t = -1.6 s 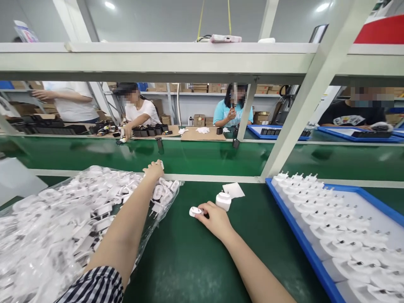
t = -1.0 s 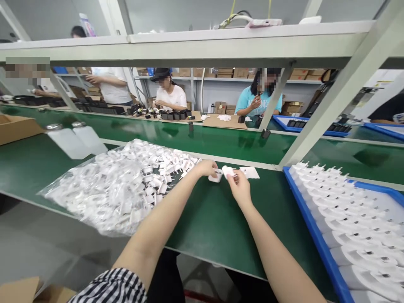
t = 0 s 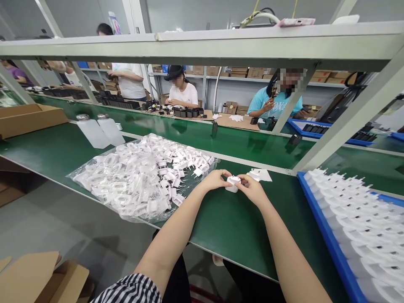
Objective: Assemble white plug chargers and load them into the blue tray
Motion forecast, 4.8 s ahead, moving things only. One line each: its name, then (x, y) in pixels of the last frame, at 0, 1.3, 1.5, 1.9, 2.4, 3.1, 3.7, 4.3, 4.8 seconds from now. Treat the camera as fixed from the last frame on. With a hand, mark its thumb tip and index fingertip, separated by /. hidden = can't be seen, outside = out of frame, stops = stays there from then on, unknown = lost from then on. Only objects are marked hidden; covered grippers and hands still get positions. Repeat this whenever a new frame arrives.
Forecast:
white plug charger: (254, 176) (255, 177) (255, 177) (264, 181) (264, 185) stops
white charger body: (232, 187) (245, 188) (249, 185) (265, 191) (268, 192) stops
white pronged plug cap: hidden hidden hidden hidden hidden (236, 177) (239, 179) (233, 186) (233, 188)
left hand: (231, 185)/(231, 178) (246, 195)/(239, 171) (252, 194)/(245, 168) (267, 199)/(263, 180) unknown
right hand: (236, 182)/(235, 178) (264, 169)/(258, 175) (262, 170)/(258, 178) (266, 168)/(261, 175) (268, 170)/(259, 176) (241, 181)/(235, 178) (239, 181)/(238, 177) (234, 183)/(232, 183) (232, 187)/(231, 187)

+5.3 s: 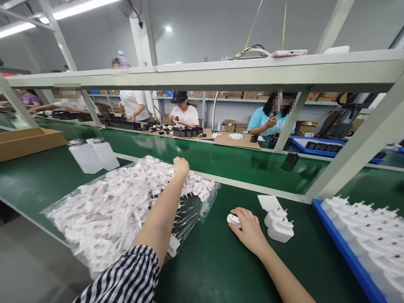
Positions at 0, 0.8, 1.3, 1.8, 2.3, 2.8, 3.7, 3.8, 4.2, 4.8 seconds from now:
white charger body: (177, 161) (246, 228) (242, 246) (235, 250) (234, 247) (237, 244) (243, 244) (243, 242) stops
white pronged plug cap: (234, 221) (239, 220) (243, 211) (242, 214) (241, 215) (241, 215) (243, 216) (248, 209) (243, 217) (244, 219)
left hand: (184, 163)/(184, 159) (231, 206)/(232, 198) (239, 226)/(236, 211) (240, 227)/(239, 211) (239, 226)/(240, 212) (241, 226)/(243, 217) (246, 231)/(241, 216) (247, 233)/(242, 218) (244, 231)/(242, 213) (242, 230)/(241, 218)
right hand: (232, 220)/(229, 214) (240, 218)/(238, 216) (245, 212)/(245, 206) (244, 216)/(243, 213) (243, 218)/(242, 212) (243, 221)/(242, 220) (246, 215)/(243, 215) (249, 211)/(245, 212) (245, 221)/(243, 217) (248, 224)/(246, 223)

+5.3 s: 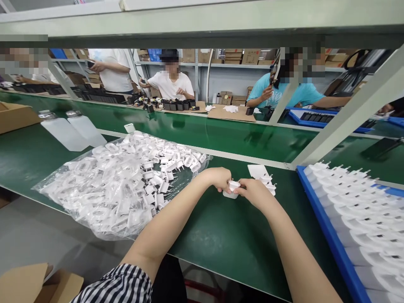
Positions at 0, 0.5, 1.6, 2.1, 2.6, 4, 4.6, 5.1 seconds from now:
white charger body: (231, 191) (232, 191) (255, 213) (269, 203) stops
white charger body: (129, 128) (129, 128) (129, 128) (129, 128) (129, 128) (193, 136) (226, 187) (219, 186)
white pronged plug cap: hidden hidden hidden hidden hidden (211, 189) (233, 175) (226, 178)
left hand: (228, 193)/(225, 191) (227, 194)/(228, 186) (253, 220)/(251, 197) (270, 214)/(260, 175) unknown
right hand: (235, 189)/(237, 193) (235, 190)/(234, 191) (264, 222)/(259, 210) (268, 252)/(259, 239) (214, 214)/(209, 210) (211, 189)/(210, 188) (235, 176)/(234, 171) (228, 180)/(225, 175)

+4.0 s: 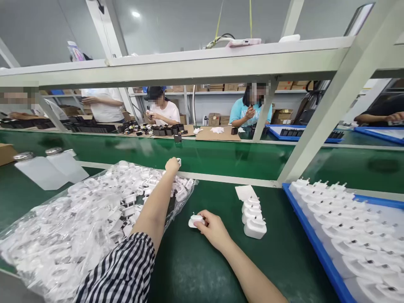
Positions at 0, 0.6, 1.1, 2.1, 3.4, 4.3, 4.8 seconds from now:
white plug charger: (251, 208) (251, 208) (251, 208) (251, 208) (251, 208) (255, 208) (277, 208)
white charger body: (252, 219) (252, 219) (252, 219) (252, 219) (252, 219) (256, 220) (276, 223)
white charger body: (255, 229) (255, 229) (255, 229) (255, 229) (255, 229) (257, 230) (276, 238)
white charger body: (178, 162) (204, 222) (195, 223) (198, 223) (259, 274) (276, 266) outside
white pronged plug cap: (196, 221) (218, 202) (211, 205) (212, 205) hidden hidden hidden
left hand: (180, 164)/(177, 160) (209, 215)/(212, 202) (210, 216)/(211, 202) (210, 218)/(205, 215) (263, 262)/(249, 214) (258, 251)/(245, 190) (294, 281)/(268, 193)
right hand: (196, 221)/(196, 219) (219, 203)/(219, 197) (213, 208)/(210, 202) (214, 213)/(213, 213) outside/(257, 284) (270, 199)/(258, 194) (296, 202)/(277, 193)

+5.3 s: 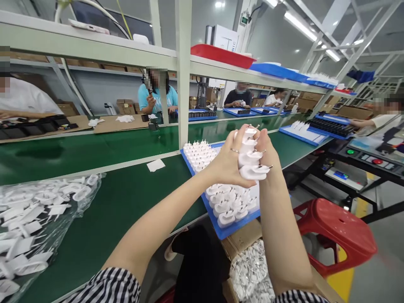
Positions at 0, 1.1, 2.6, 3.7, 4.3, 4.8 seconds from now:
white plug charger: (249, 135) (214, 141) hidden hidden hidden hidden
white charger body: (249, 147) (215, 146) hidden hidden hidden hidden
white charger body: (250, 159) (218, 149) hidden hidden hidden hidden
white charger body: (254, 172) (218, 155) hidden hidden hidden hidden
white charger body: outside outside outside (81, 155) (116, 184) (114, 190)
white pronged plug cap: hidden hidden hidden (137, 176) (139, 174) (126, 184)
right hand: (262, 127)/(244, 125) (214, 138)/(210, 142) (116, 263)/(103, 258) (134, 177)/(134, 176) (136, 174)/(137, 172) (128, 185)/(125, 183)

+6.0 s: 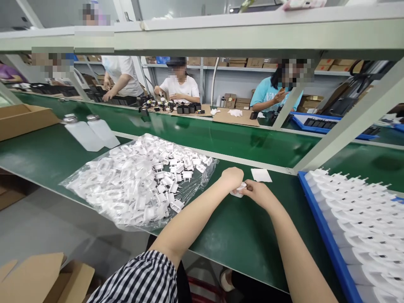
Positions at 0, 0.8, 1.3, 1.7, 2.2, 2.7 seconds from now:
white charger body: (239, 190) (274, 196) stops
white pronged plug cap: hidden (199, 162) (244, 180) (241, 181) (239, 188) (239, 186)
left hand: (233, 193)/(236, 185) (202, 167)/(203, 165) (240, 183)/(238, 185) (241, 184)/(237, 184) (233, 189)/(235, 181) (240, 189)/(239, 183)
right hand: (239, 190)/(240, 191) (273, 180)/(287, 169) (244, 186)/(244, 174) (245, 185)/(243, 181) (241, 190)/(239, 188) (241, 187)/(238, 184)

